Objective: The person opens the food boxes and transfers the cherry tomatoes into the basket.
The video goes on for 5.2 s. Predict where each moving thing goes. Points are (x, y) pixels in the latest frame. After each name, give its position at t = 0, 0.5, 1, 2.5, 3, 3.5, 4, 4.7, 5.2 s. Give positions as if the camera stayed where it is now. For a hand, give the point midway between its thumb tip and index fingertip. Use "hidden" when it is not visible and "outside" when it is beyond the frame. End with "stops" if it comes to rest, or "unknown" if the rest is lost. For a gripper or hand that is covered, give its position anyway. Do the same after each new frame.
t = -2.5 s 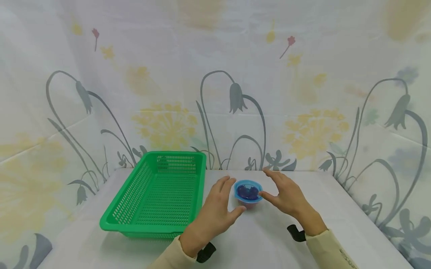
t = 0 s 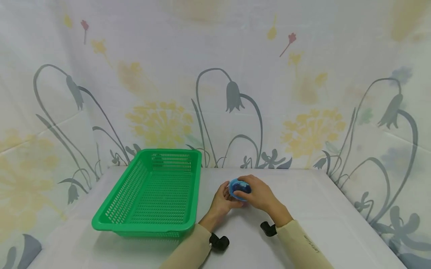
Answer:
left hand: (237, 191) (237, 190) (237, 192) (237, 191) (237, 190) (237, 190) (238, 190) (246, 191) (246, 192)

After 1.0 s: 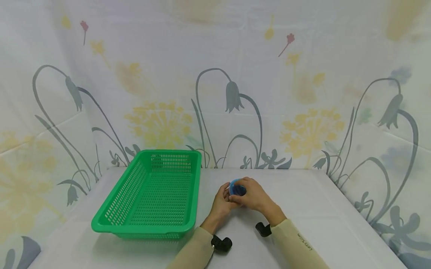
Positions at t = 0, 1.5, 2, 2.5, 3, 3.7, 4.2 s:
left hand: (237, 192) (237, 192) (237, 190) (237, 190) (238, 190) (246, 192) (246, 192)
right hand: (233, 191) (233, 191) (234, 190) (235, 190) (234, 190) (240, 189) (242, 189)

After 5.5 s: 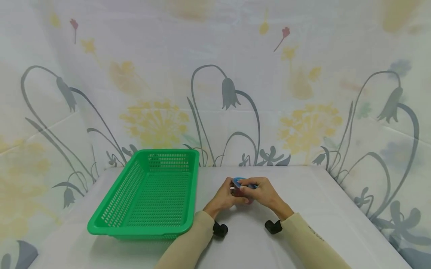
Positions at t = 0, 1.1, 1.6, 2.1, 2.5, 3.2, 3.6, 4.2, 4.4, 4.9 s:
blue plastic lid: (242, 183) (242, 184) (243, 184) (241, 181) (246, 179) (252, 176) (258, 175) (265, 177) (268, 179) (272, 182)
right hand: (242, 186) (240, 184) (240, 185) (239, 179) (243, 179) (254, 169) (261, 166) (271, 168) (275, 169) (282, 174)

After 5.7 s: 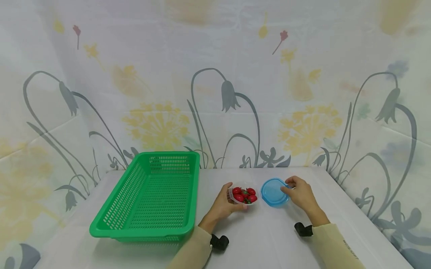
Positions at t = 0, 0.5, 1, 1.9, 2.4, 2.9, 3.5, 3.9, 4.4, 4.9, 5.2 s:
blue plastic lid: (275, 192) (277, 197) (278, 199) stops
left hand: (241, 193) (241, 193) (241, 193) (241, 193) (239, 191) (239, 186) (248, 186) (254, 190) (246, 191) (247, 193) (249, 195)
right hand: (284, 184) (288, 193) (291, 196) (270, 183) (258, 191) (255, 192) stops

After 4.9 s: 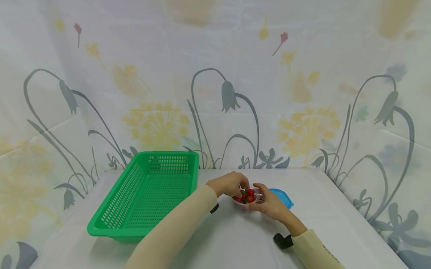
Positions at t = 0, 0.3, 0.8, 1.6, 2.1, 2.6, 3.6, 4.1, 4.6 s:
red cherry tomato: hidden (246, 192) (247, 192) (247, 188) (240, 182) (212, 175) (182, 179) (181, 186) (181, 189)
left hand: (246, 193) (247, 195) (247, 198) (250, 190) (242, 182) (214, 176) (185, 179) (185, 185) (185, 187)

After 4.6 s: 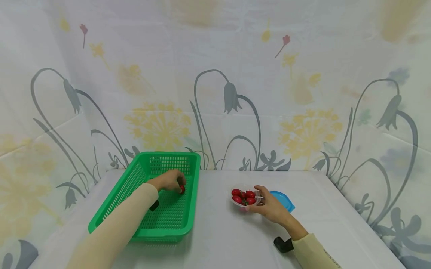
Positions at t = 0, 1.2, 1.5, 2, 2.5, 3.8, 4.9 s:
left hand: (186, 187) (202, 164) (217, 168) (238, 179) (247, 190) (246, 199) (244, 203)

